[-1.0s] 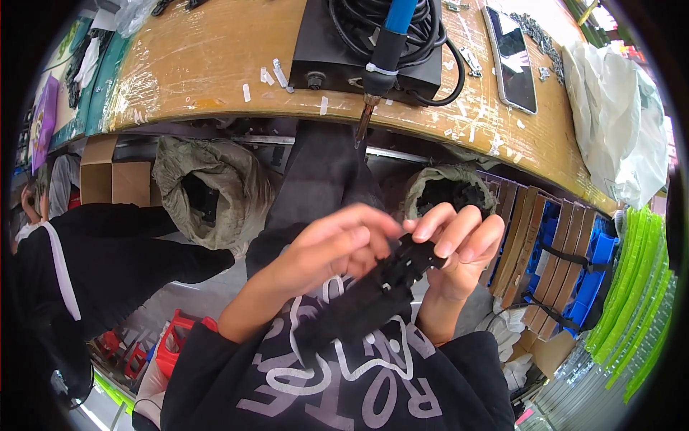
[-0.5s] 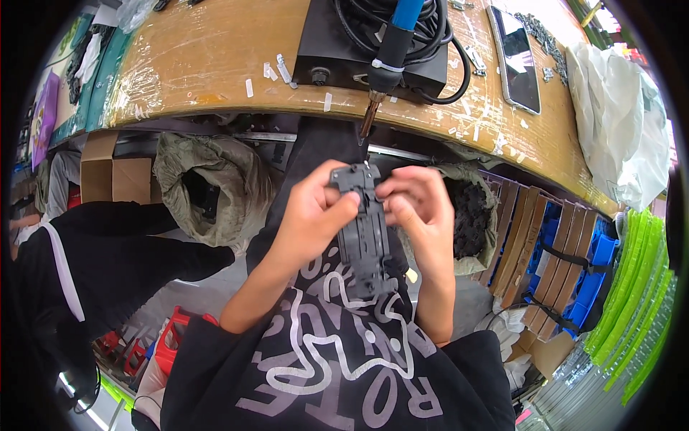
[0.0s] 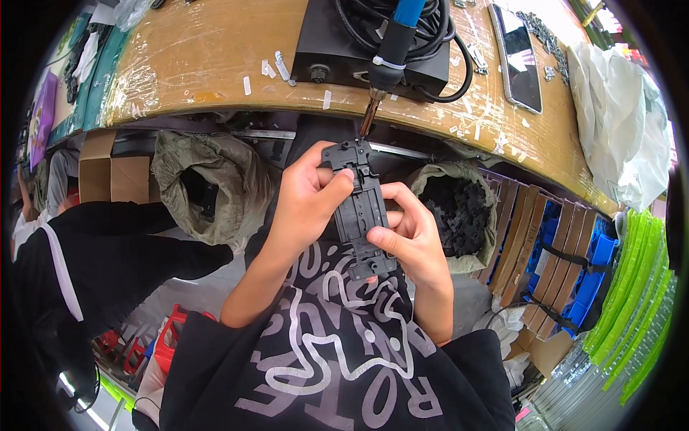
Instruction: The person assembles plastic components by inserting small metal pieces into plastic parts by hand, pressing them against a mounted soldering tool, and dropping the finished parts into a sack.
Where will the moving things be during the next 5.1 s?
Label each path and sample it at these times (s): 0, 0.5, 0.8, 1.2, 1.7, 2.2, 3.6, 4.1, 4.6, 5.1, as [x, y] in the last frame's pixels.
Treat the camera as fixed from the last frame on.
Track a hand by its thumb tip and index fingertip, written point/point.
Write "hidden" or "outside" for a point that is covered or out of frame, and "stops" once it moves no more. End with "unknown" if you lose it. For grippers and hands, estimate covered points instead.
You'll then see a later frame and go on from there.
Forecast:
black plastic chassis part: [360, 210] [356, 202] [359, 202] [355, 208] [366, 189] hidden hidden hidden hidden hidden
black plastic chassis part: hidden hidden hidden hidden hidden hidden outside [154, 20] [290, 161] [339, 240]
small silver metal piece: hidden hidden hidden hidden hidden hidden hidden hidden [461, 194] [355, 278]
left hand: [351, 173]/[353, 158] [348, 168]/[348, 150] [350, 167]/[350, 149] [347, 176]/[348, 159] [315, 161]/[317, 156] [215, 143]/[225, 145] outside [103, 42]/[106, 31] [232, 167]/[214, 140] [362, 210]/[343, 172]
right hand: [370, 230]/[370, 197] [367, 222]/[365, 189] [370, 220]/[369, 187] [368, 228]/[365, 195] [374, 208]/[377, 193] [444, 207]/[458, 202] [549, 46]/[551, 45] [566, 103]/[565, 89] [450, 206]/[473, 198] [366, 279]/[375, 270]

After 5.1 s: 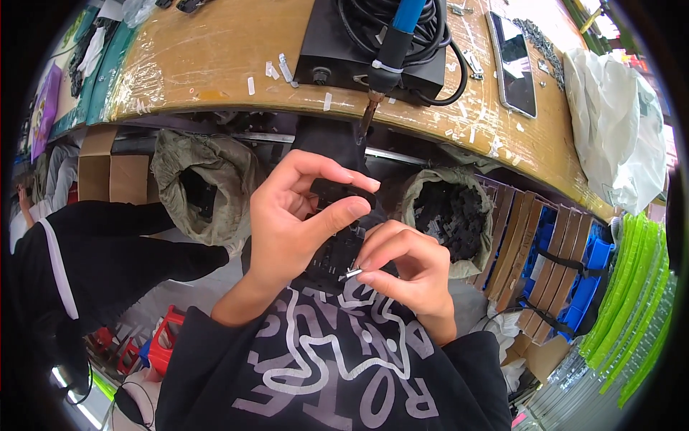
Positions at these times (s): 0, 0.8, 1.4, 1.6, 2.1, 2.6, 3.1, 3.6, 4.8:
black plastic chassis part: [338, 235] [368, 240] [387, 259] [389, 259] [377, 252] [334, 282] [341, 219] [347, 206] [347, 202]
small silver metal piece: [352, 274] [380, 240] hidden hidden hidden hidden hidden hidden hidden
left hand: [361, 207]/[343, 169] [390, 260]/[403, 179] [378, 258]/[400, 185] [374, 259]/[400, 191] [365, 257]/[391, 175] [352, 241]/[367, 204] [345, 188]/[355, 180] [347, 168]/[358, 162] [345, 167]/[354, 160]
right hand: [363, 275]/[371, 266] [397, 241]/[399, 233] [390, 238]/[397, 229] [391, 239]/[399, 226] [382, 235]/[381, 224] [390, 258]/[395, 247] [372, 196]/[382, 170] [359, 228]/[367, 194] [360, 224]/[364, 191]

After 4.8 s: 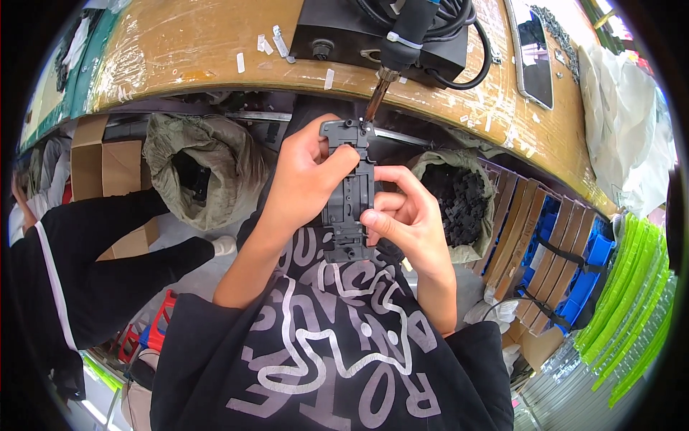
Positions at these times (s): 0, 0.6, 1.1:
left hand: [347, 152]/[356, 143] [347, 158]/[347, 151] [149, 126]/[157, 116]
right hand: [363, 216]/[367, 178] [367, 212]/[371, 181] [464, 223]/[479, 228]

